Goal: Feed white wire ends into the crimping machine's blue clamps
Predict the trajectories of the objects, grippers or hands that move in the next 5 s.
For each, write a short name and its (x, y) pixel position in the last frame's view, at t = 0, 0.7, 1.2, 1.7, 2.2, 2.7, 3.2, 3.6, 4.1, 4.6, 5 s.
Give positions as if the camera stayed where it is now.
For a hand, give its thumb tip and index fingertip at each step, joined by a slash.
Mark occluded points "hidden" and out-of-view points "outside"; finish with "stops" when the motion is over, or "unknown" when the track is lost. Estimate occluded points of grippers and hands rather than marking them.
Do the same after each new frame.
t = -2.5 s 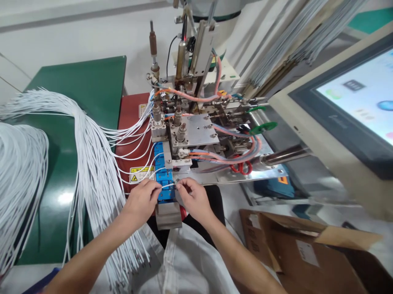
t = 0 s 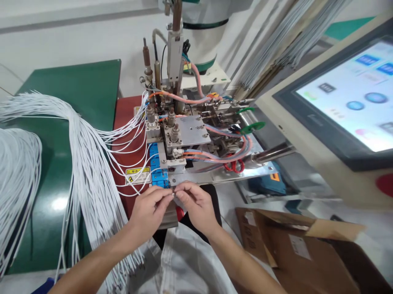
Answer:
white wire: (169, 194) (166, 194) (166, 193) (164, 192) (165, 191) (163, 185) (162, 185) (162, 185) (155, 170) stops
left hand: (170, 196)/(174, 193) (165, 194)/(168, 199) (164, 195)/(169, 197) (162, 194)/(166, 192) (164, 193)/(165, 187) (154, 186)/(158, 187) (153, 186)/(159, 188) (153, 189)/(157, 188) (136, 234)/(133, 238) (157, 199)/(162, 195) (168, 197)/(173, 194)
right hand: (178, 191)/(176, 194) (172, 190)/(172, 195) (172, 192)/(172, 196) (170, 190)/(170, 199) (173, 189)/(172, 194) (175, 185)/(172, 187) (174, 179)/(173, 186) (172, 178)/(175, 189) (190, 175)/(185, 186) (195, 188)/(183, 189) (184, 189)/(175, 190)

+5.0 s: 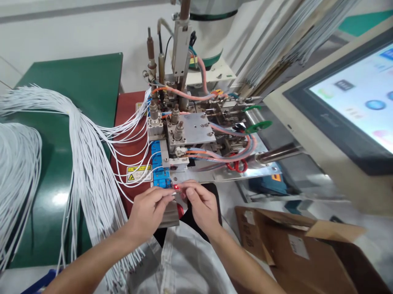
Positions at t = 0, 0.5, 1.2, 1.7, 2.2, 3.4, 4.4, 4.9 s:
white wire: (171, 194) (171, 191) (167, 190) (168, 191) (168, 189) (163, 184) (157, 169) (157, 169)
left hand: (170, 196)/(175, 193) (166, 193)/(170, 194) (166, 194)/(169, 195) (166, 194)/(167, 196) (167, 194)/(168, 195) (155, 185)/(159, 187) (143, 227)/(139, 232) (172, 202)/(176, 193)
right hand: (187, 189)/(177, 189) (180, 189)/(175, 190) (174, 190)/(172, 194) (176, 189)/(176, 196) (174, 187)/(173, 191) (174, 179)/(175, 187) (190, 176)/(185, 188) (184, 193)/(182, 196)

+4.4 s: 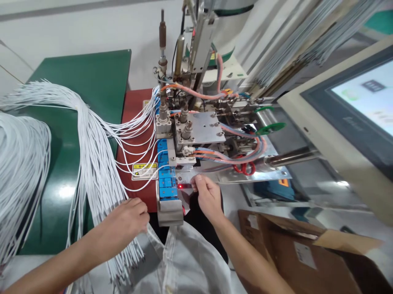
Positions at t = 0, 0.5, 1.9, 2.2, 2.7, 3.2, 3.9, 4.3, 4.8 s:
white wire: hidden (178, 199) (173, 189) (174, 191) (174, 191) (174, 188) (169, 183) (169, 183) (163, 166)
left hand: (147, 224)/(144, 229) (178, 201)/(182, 192) (170, 192)/(170, 192) (171, 193)/(174, 194) (171, 193)/(172, 194) (169, 191)/(171, 184) (161, 184)/(165, 185) (159, 188)/(164, 185) (140, 226)/(138, 229)
right hand: (197, 175)/(191, 187) (191, 192)/(188, 196) (177, 187)/(176, 193) (180, 190)/(178, 194) (180, 191)/(178, 200) (182, 186)/(180, 191) (180, 178)/(180, 185) (183, 174)/(182, 183) (202, 174)/(195, 185)

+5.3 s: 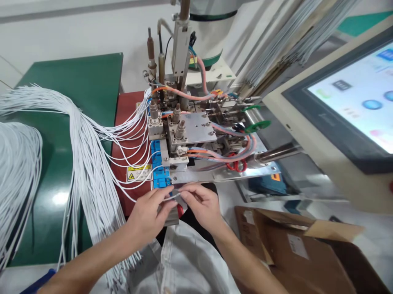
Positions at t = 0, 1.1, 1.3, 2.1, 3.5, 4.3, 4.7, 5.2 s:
white wire: (171, 198) (169, 192) (169, 195) (168, 191) (168, 190) (165, 184) stops
left hand: (169, 200)/(173, 190) (168, 194)/(170, 201) (170, 196)/(170, 204) (168, 193)/(168, 198) (167, 194)/(168, 182) (157, 187)/(161, 187) (157, 184)/(160, 186) (157, 183)/(160, 186)
right hand: (182, 192)/(180, 194) (175, 190)/(174, 195) (175, 192)/(176, 197) (174, 190)/(173, 196) (174, 189)/(173, 191) (176, 182)/(175, 187) (175, 182)/(175, 186) (173, 178)/(173, 184)

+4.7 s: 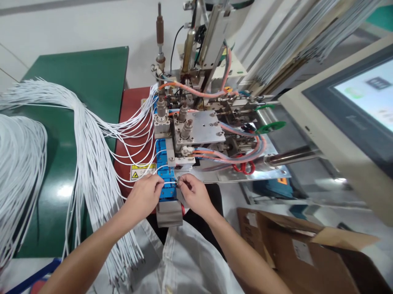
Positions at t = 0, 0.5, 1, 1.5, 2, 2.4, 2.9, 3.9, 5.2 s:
white wire: (170, 182) (169, 183) (169, 183) (169, 183) (161, 167) stops
white wire: hidden hidden hidden hidden hidden hidden (163, 204) (175, 187) (172, 193)
left hand: (161, 183)/(164, 186) (161, 183)/(164, 186) (162, 183)/(164, 186) (158, 185)/(160, 186) (134, 230)/(134, 238) (136, 232)/(131, 230) (160, 202)/(157, 206) (171, 189)/(177, 187) (170, 195)/(174, 197)
right hand: (180, 182)/(180, 187) (178, 178)/(177, 185) (180, 177)/(180, 187) (179, 175)/(183, 188) (198, 180)/(194, 192) (203, 189)/(199, 203) (200, 194)/(192, 202) (180, 187)/(179, 191) (177, 191)/(177, 197)

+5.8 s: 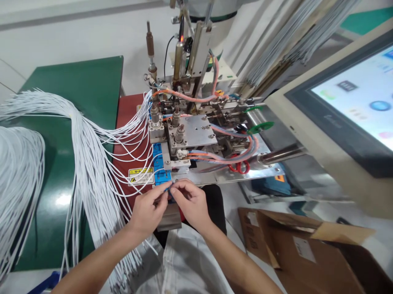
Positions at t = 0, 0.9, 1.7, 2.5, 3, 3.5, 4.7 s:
white wire: (168, 189) (167, 186) (165, 186) (158, 171) stops
white wire: hidden hidden hidden (167, 198) (172, 191) (170, 191) (169, 189)
left hand: (165, 195)/(169, 184) (155, 190)/(161, 190) (157, 191)/(161, 189) (158, 199)/(160, 200) (166, 197)/(172, 190) (168, 193)/(171, 194) (167, 192)/(169, 192)
right hand: (173, 189)/(172, 192) (178, 186)/(176, 190) (177, 178)/(178, 188) (184, 193)/(178, 195) (183, 189)/(177, 189) (175, 191)/(174, 194) (174, 188)/(174, 191)

